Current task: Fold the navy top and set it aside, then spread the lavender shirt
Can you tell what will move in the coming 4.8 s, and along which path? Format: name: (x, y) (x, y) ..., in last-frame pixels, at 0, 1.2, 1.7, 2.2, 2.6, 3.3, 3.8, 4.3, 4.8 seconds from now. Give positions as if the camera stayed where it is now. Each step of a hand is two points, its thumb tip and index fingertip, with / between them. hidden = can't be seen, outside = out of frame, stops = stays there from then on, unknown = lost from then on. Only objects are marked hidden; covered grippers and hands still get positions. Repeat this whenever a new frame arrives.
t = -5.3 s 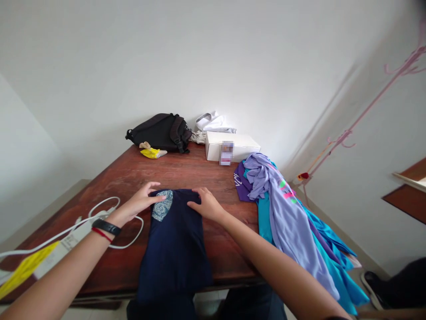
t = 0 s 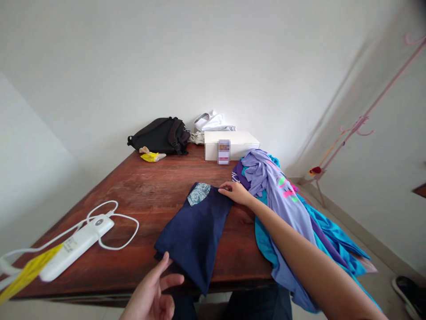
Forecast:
left hand: (172, 250)/(174, 258) (164, 252)/(161, 250) (176, 214)/(174, 216) (210, 218)/(212, 200) (220, 274)/(225, 232) (232, 229)/(233, 211) (232, 261)/(233, 224) (203, 223)/(205, 205) (196, 210)/(194, 193)
right hand: (219, 190)/(219, 190) (205, 188)/(205, 185) (205, 189)/(208, 183) (217, 193)/(215, 187) (219, 196)/(219, 188) (213, 196)/(207, 189) (207, 210)/(199, 197) (203, 209)/(197, 193) unknown

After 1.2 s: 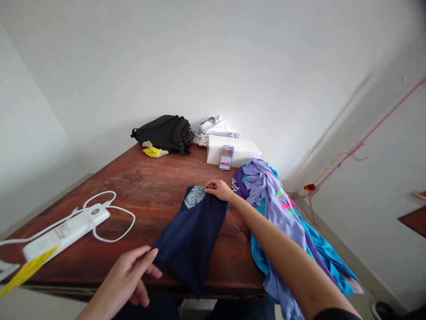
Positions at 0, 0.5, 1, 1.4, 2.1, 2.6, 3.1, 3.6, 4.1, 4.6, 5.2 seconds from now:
navy top with pale print: (194, 234) (193, 233) (195, 239) (193, 225) (192, 230) (192, 226) (200, 232) (195, 233) (193, 230) (192, 222) (193, 220)
left hand: (162, 250)/(156, 247) (177, 212)/(174, 214) (208, 221)/(212, 203) (214, 278)/(224, 237) (228, 234)/(232, 217) (227, 266)/(231, 229) (200, 225)/(204, 207) (195, 211)/(194, 194) (205, 196)/(195, 190) (205, 189)/(198, 182) (207, 193)/(206, 181)
right hand: (205, 190)/(206, 187) (205, 191)/(208, 186) (216, 197)/(214, 191) (218, 200)/(218, 192) (213, 199)/(208, 191) (206, 212)/(198, 198) (203, 211)/(198, 194) unknown

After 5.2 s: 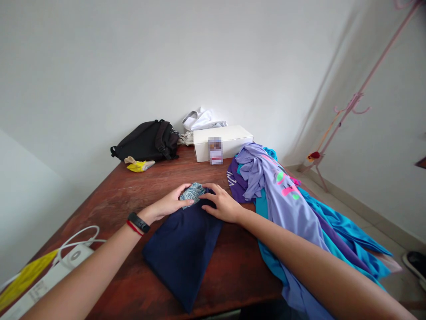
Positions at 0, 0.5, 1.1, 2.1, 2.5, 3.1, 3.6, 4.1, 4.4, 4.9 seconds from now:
navy top with pale print: (188, 236) (188, 238) (175, 215) (173, 200) (172, 183) (172, 176) (169, 174) stops
left hand: (196, 201)/(196, 186) (191, 210)/(192, 189) (172, 198)/(180, 198) (200, 204)/(196, 189) (191, 188)/(189, 176) (189, 173)/(182, 164) (188, 170)/(180, 162) (189, 169)/(179, 160) (188, 171)/(178, 168) (206, 206)/(200, 191)

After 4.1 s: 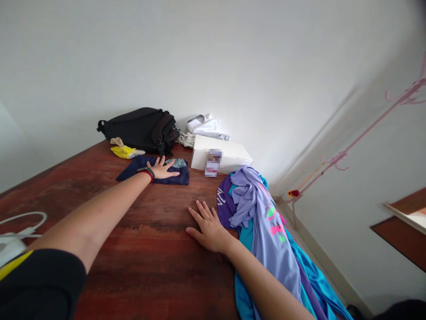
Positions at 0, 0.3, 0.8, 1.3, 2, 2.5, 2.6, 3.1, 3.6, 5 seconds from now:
lavender printed shirt: (272, 242) (272, 242) (272, 242) (272, 242) (272, 242) (272, 242) (272, 242) (270, 260) (265, 291) (200, 267)
left hand: (180, 172)/(172, 160) (179, 175)/(169, 167) (189, 222)/(186, 201) (180, 242)/(186, 226) (179, 239)/(186, 225) (177, 243)/(185, 228) (177, 244)/(185, 229) (176, 247)/(183, 232) (178, 241)/(186, 229) (139, 197)/(148, 189)

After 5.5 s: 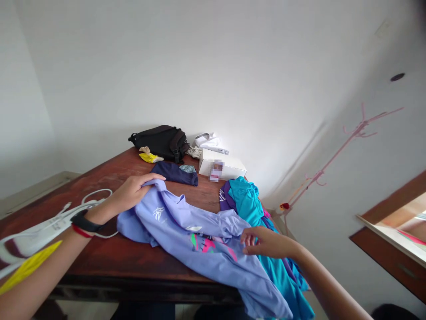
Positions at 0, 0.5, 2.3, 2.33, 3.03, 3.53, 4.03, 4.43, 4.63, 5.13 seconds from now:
lavender printed shirt: (203, 244) (197, 244) (182, 305) (187, 295) (185, 249) (183, 251) (182, 251) (184, 244) stops
left hand: (153, 184)/(163, 179) (137, 186)/(150, 182) (116, 238)/(133, 219) (116, 238)/(133, 219) (158, 187)/(154, 187) (182, 217)/(184, 203) (180, 194)/(179, 189) (177, 195)/(177, 185) (178, 197)/(180, 186) unknown
right hand: (243, 247)/(243, 244) (192, 215)/(190, 212) (277, 243)/(274, 247) (271, 232)/(267, 236) (225, 199)/(225, 200) (193, 212)/(196, 201) (195, 208)/(199, 199) stops

